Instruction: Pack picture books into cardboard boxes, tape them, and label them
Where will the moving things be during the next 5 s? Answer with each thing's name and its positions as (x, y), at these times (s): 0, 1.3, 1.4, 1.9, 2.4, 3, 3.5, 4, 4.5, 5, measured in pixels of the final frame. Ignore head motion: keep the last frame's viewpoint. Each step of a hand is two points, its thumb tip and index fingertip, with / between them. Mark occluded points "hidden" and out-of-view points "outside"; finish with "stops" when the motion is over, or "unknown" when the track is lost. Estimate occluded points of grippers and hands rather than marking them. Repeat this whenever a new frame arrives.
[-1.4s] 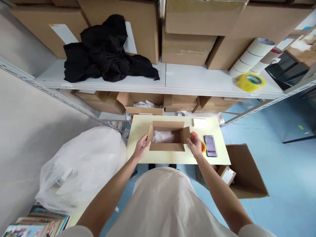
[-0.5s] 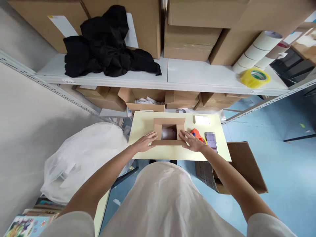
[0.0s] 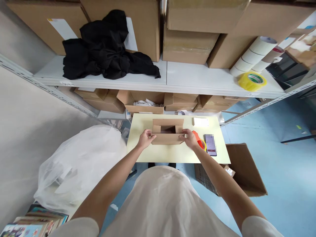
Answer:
orange and blue tape dispenser: (199, 142) (199, 142) (199, 142) (199, 142) (199, 142) (201, 138) (198, 137) (174, 128) stops
left hand: (155, 136)/(152, 132) (159, 142)/(160, 137) (159, 141)/(160, 136) (160, 141)/(157, 130) (160, 141)/(158, 130) (168, 142)/(169, 132) (167, 143)/(169, 134) (167, 146)/(170, 137) (162, 128)/(165, 128) (168, 130)/(166, 131)
right hand: (181, 136)/(182, 131) (180, 136)/(176, 132) (179, 137)/(175, 132) (178, 137)/(176, 130) (174, 142)/(177, 130) (189, 140)/(191, 135) (196, 143)/(196, 143) (182, 122)/(187, 130) (180, 125)/(187, 132) (181, 125)/(187, 132)

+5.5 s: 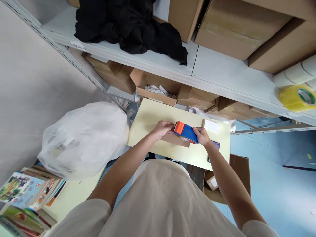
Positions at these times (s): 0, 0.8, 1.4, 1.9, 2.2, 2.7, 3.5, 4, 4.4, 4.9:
orange and blue tape dispenser: (186, 133) (182, 135) (180, 134) (180, 134) (181, 134) (181, 135) (203, 143) (204, 143) (205, 144) (209, 146)
left hand: (176, 126)/(174, 126) (151, 124)/(150, 124) (157, 128)/(156, 126) (154, 126)/(154, 124) (153, 128)/(160, 125) (166, 147)/(169, 121) (168, 146)/(169, 121) (196, 155)/(196, 133) (193, 153)/(195, 137) (190, 153)/(193, 142)
right hand: (193, 128)/(196, 137) (188, 131)/(194, 139) (185, 129)/(191, 138) (185, 129)/(191, 138) (185, 129)/(191, 138) (185, 130)/(188, 138) (207, 139)/(210, 145) (208, 140)/(210, 146) (205, 140)/(210, 144) (204, 141)/(205, 144)

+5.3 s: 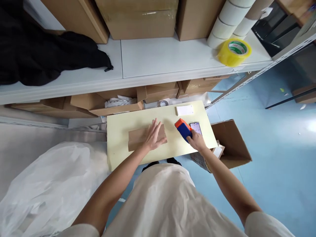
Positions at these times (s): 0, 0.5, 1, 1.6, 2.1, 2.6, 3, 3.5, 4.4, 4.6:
orange and blue tape dispenser: (185, 130) (181, 130) (181, 131) (181, 131) (181, 131) (181, 131) (181, 131) (181, 132) (183, 135) (186, 143)
left hand: (165, 139)/(160, 123) (135, 135)/(126, 133) (127, 134)/(134, 133) (135, 149)/(133, 143) unknown
right hand: (188, 135)/(189, 134) (178, 138)/(179, 132) (163, 143)/(166, 132) (165, 142)/(164, 134) (161, 136)/(162, 131) (170, 137)/(172, 133) (174, 137)/(178, 136) (184, 138)/(185, 140) (188, 133)/(186, 141) (187, 139)/(184, 146)

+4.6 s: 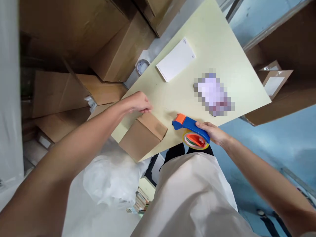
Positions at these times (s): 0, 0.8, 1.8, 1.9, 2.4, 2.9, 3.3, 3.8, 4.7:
small brown cardboard box: (143, 136) (144, 136) (143, 138) (144, 138) (139, 134) (140, 136) (131, 123) (132, 124) (131, 136)
orange and blue tape dispenser: (192, 132) (186, 144) (184, 146) (184, 145) (168, 120) (171, 133) (164, 113) (183, 139) hidden
left hand: (156, 112)/(151, 114) (156, 121)/(150, 120) (151, 144)/(159, 129) (151, 141)/(157, 127) (144, 132)/(146, 112) (147, 140)/(148, 113) (139, 125)/(138, 109) (139, 122)/(141, 110) (141, 126)/(132, 111)
right hand: (194, 123)/(192, 132) (187, 138)/(186, 146) (186, 139)/(183, 144) (187, 137)/(183, 140) (168, 107)/(164, 115) (171, 124)/(166, 128) (159, 101)/(157, 109) (181, 127)/(176, 131) unknown

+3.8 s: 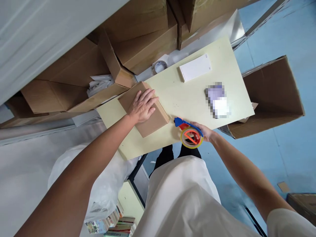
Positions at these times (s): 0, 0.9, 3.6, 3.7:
small brown cardboard box: (144, 110) (141, 121) stops
orange and blue tape dispenser: (189, 133) hidden (189, 123) (190, 126)
left hand: (153, 109)/(158, 99) (157, 112)/(153, 96) (154, 130)/(144, 104) (154, 130)/(144, 104)

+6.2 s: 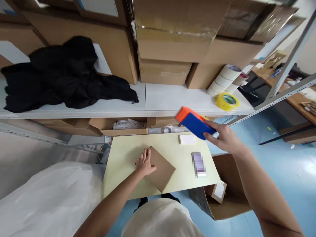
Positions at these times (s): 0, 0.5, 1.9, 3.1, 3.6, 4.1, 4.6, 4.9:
small brown cardboard box: (157, 169) (156, 166) (158, 165) (158, 160) stops
orange and blue tape dispenser: (196, 123) (191, 97) stops
left hand: (155, 166)/(150, 150) (149, 169)/(140, 159) (144, 179)/(143, 175) (148, 174)/(147, 163) (162, 154)/(162, 150) (183, 142)/(180, 142) (184, 137)/(181, 141) (187, 133)/(184, 133)
right hand: (204, 134)/(199, 123) (188, 105)/(189, 99) (173, 174)/(171, 165) (172, 173)/(171, 161) (187, 152)/(186, 146) (189, 143)/(186, 140) (192, 141)/(189, 142) (190, 140)/(188, 140)

